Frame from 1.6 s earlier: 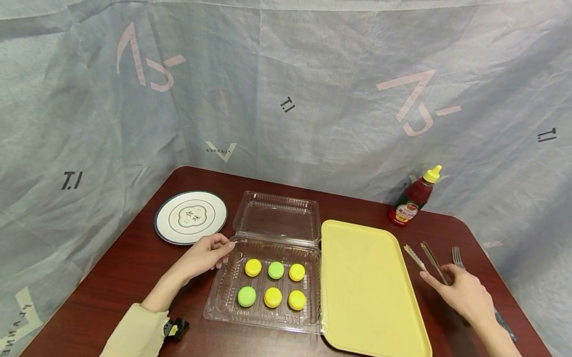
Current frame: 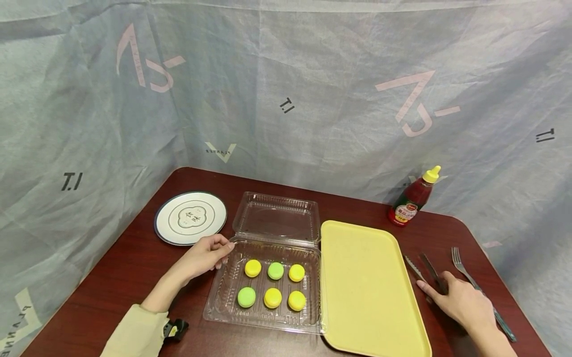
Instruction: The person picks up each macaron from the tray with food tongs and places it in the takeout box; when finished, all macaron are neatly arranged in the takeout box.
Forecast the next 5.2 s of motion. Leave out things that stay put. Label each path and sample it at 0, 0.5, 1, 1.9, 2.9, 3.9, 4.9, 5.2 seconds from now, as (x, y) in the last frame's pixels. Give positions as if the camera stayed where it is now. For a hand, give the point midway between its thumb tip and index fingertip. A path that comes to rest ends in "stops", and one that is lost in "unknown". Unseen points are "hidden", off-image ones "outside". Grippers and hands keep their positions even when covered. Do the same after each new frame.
clear plastic hinged takeout box: (271, 261) (271, 261) (271, 261) (271, 261) (271, 258) (273, 250) (273, 265) (272, 276)
left hand: (236, 248) (236, 248) (234, 244) (232, 217) (241, 213) (240, 199) (229, 230) (224, 244)
right hand: (434, 285) (437, 282) (420, 262) (344, 225) (321, 220) (329, 212) (336, 244) (335, 262)

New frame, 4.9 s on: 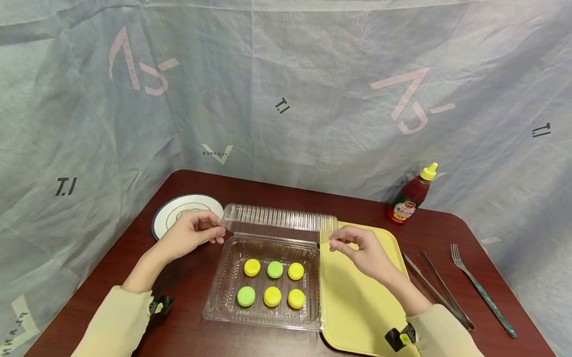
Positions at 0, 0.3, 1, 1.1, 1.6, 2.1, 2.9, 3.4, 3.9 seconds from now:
clear plastic hinged takeout box: (271, 266) (270, 277) stops
left hand: (226, 231) (221, 246) (223, 265) (223, 266) (223, 268) (222, 271) (222, 285) (217, 287) (211, 311)
right hand: (334, 244) (333, 262) (328, 279) (328, 279) (328, 281) (328, 283) (324, 300) (326, 296) (335, 321)

